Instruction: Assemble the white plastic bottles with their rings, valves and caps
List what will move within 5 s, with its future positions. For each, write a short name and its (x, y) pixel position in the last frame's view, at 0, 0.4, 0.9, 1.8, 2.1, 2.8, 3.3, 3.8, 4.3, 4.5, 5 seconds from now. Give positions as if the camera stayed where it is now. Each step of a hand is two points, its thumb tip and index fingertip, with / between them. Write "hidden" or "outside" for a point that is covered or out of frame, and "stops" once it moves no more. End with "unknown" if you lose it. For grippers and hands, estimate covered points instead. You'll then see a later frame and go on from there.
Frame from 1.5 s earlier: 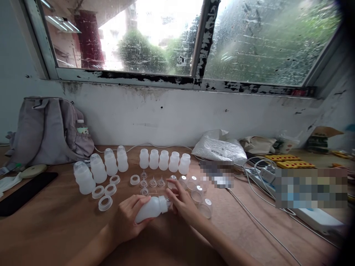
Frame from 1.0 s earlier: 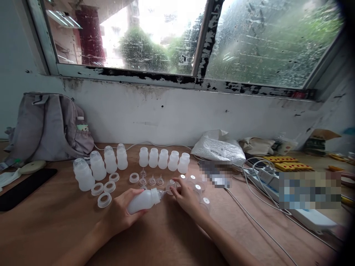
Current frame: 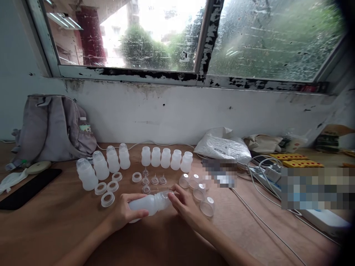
white bottle with ring and teat: (146, 206) (150, 219) (153, 226) (151, 201) (151, 202) (136, 154) (134, 157) stops
clear dome cap: (167, 198) (174, 213) (177, 218) (151, 189) (151, 189) (135, 145) stops
white screw ring: (108, 199) (108, 199) (108, 199) (108, 199) (108, 199) (108, 199) (108, 199) (108, 199) (118, 204) (122, 206) (136, 212)
left hand: (149, 212)/(150, 200) (153, 222)/(159, 211) (159, 231)/(162, 216) (157, 214)/(153, 195) (148, 197)/(146, 177) (139, 143)/(137, 140) (138, 145)/(135, 143) (130, 170)/(131, 164) (131, 182)/(132, 174) (134, 181)/(136, 175) (142, 189)/(146, 185)
right hand: (169, 193)/(170, 197) (174, 207)/(168, 207) (173, 206)/(171, 216) (161, 215)/(165, 189) (164, 205)/(166, 189) (163, 202)/(162, 195) (163, 202)/(161, 196) (162, 206)/(159, 199) (161, 207)/(158, 200) (162, 206)/(159, 206) (165, 206)/(159, 206)

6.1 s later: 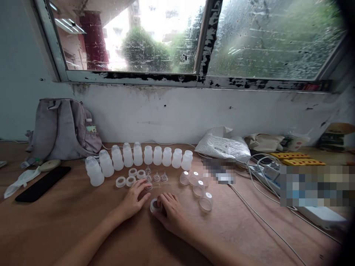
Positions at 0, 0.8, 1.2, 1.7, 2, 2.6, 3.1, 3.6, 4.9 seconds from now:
white screw ring: (155, 205) (160, 195) (159, 201) (157, 203) (156, 199) (162, 203) (163, 203) (174, 193) (173, 185)
clear silicone teat: (149, 186) hidden hidden (152, 200) (156, 197) (160, 203) (162, 204) hidden (175, 187)
white plastic bottle: (148, 154) (148, 154) (148, 154) (148, 154) (148, 154) (148, 154) (148, 154) (148, 155) (158, 192)
left hand: (148, 194)/(152, 186) (151, 208)/(154, 207) (151, 205)/(154, 204) (152, 204)/(156, 198) (156, 199)/(155, 197) (161, 212)/(162, 205) (160, 213)/(164, 206) (150, 154)/(151, 148) (161, 200)/(160, 181)
right hand: (156, 210)/(159, 208) (161, 201)/(163, 188) (159, 206)/(158, 196) (162, 193)/(160, 193) (159, 201)/(158, 191) (164, 206)/(162, 199) (166, 207)/(161, 200) (174, 196)/(167, 189) (177, 180)/(173, 174)

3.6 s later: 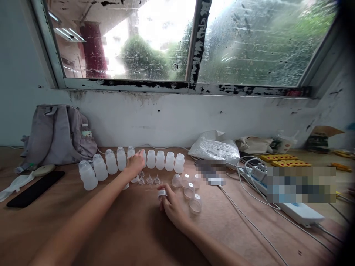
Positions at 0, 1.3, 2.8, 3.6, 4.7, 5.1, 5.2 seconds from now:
clear silicone teat: hidden (165, 189) (164, 194) hidden (166, 200) stops
white plastic bottle: (142, 158) (149, 194) (145, 197) (146, 200) hidden hidden hidden
left hand: (143, 157)/(144, 152) (152, 202)/(152, 183) (147, 203)/(147, 189) (146, 207)/(148, 191) unknown
right hand: (165, 198)/(159, 191) (167, 181)/(165, 176) (162, 186)/(168, 197) (158, 192)/(158, 196) (161, 206)/(157, 196) unknown

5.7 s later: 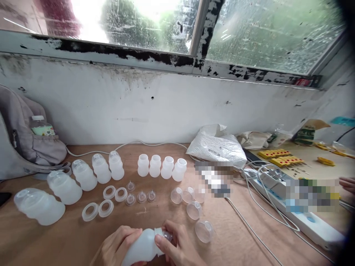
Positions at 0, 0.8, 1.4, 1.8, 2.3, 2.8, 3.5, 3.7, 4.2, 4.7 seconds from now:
white screw ring: (160, 241) (154, 241) (150, 244) (142, 220) (147, 231) (151, 255) (158, 191) (143, 169) (127, 160) (129, 159)
clear silicone teat: (168, 237) (164, 243) (161, 247) (152, 217) (155, 230) (160, 254) hidden hidden hidden hidden
white plastic bottle: (139, 249) (137, 240) (135, 237) (125, 223) (127, 232) (128, 262) (138, 189) (130, 173) (128, 169) (129, 168)
clear dome cap: (204, 231) (204, 231) (203, 231) (167, 211) (157, 225) (160, 246) (163, 189) (147, 167) (128, 153) (129, 153)
left hand: (141, 258)/(143, 233) (138, 261)/(140, 233) (134, 261)/(138, 231) (124, 238)/(127, 220) (130, 242)/(132, 224) (111, 260)/(125, 260) (112, 218)/(114, 204) (109, 210)/(112, 199) (108, 209)/(105, 206) (111, 211)/(111, 209)
right hand: (155, 236)/(161, 245) (152, 239)/(162, 247) (203, 231)/(200, 224) (175, 218)/(169, 205) (164, 224)/(158, 215) (164, 243)/(157, 240) (158, 198)/(156, 183) (142, 171)/(140, 160) (126, 160)/(128, 150) (141, 182)/(139, 170)

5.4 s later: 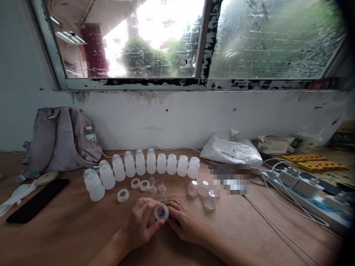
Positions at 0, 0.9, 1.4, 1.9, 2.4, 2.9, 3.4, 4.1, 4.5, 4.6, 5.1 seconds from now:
white screw ring: (161, 213) (161, 219) (169, 207) (170, 212) (170, 215) (171, 213) (146, 193) (144, 189) (151, 196) (152, 199) (155, 205)
clear silicone teat: (164, 211) hidden hidden hidden hidden (165, 210) (140, 193) (138, 192) (146, 197) (147, 199) hidden
white plastic bottle: (161, 164) (161, 164) (161, 164) (161, 164) (161, 164) (161, 164) (161, 164) (173, 185) (172, 199) (170, 203) (173, 210)
left hand: (160, 220)/(161, 206) (159, 208)/(160, 213) (161, 209)/(163, 207) (162, 222)/(166, 214) (161, 226)/(167, 215) (166, 215)/(160, 205) (145, 192)/(143, 193) (139, 192)/(140, 192) (147, 195)/(149, 195) (148, 196)/(150, 197) (152, 197)/(150, 208)
right hand: (169, 218)/(161, 213) (170, 229)/(160, 213) (171, 209)/(172, 209) (172, 211)/(171, 207) (173, 212)/(170, 208) (169, 209)/(169, 204) (165, 192)/(164, 174) (178, 181)/(179, 178) (172, 211)/(175, 196) (172, 214)/(173, 199) (175, 218)/(168, 201)

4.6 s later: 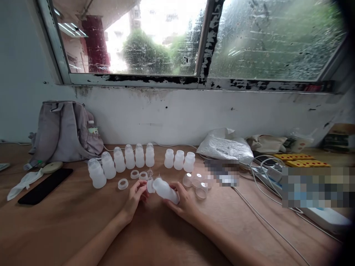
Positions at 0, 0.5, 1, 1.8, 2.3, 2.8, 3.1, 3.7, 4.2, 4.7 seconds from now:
white screw ring: (150, 186) (152, 191) (153, 190) (153, 189) (153, 190) (154, 191) (153, 191) (153, 192) (153, 192) (158, 196)
clear silicone teat: (145, 186) hidden hidden (148, 189) (147, 189) (148, 190) (147, 191) (148, 191) (148, 191) (153, 194)
white plastic bottle: (166, 191) (168, 196) (169, 195) (169, 195) (169, 196) (169, 196) (168, 196) (168, 196) (169, 197) (170, 199)
left hand: (146, 184)/(148, 185) (150, 185)/(148, 194) (151, 187)/(151, 191) (150, 187)/(152, 187) (149, 188)/(148, 178) (150, 190)/(149, 182) (148, 183)/(149, 190) (150, 186)/(152, 190) (149, 183)/(152, 189) (154, 196)/(154, 189)

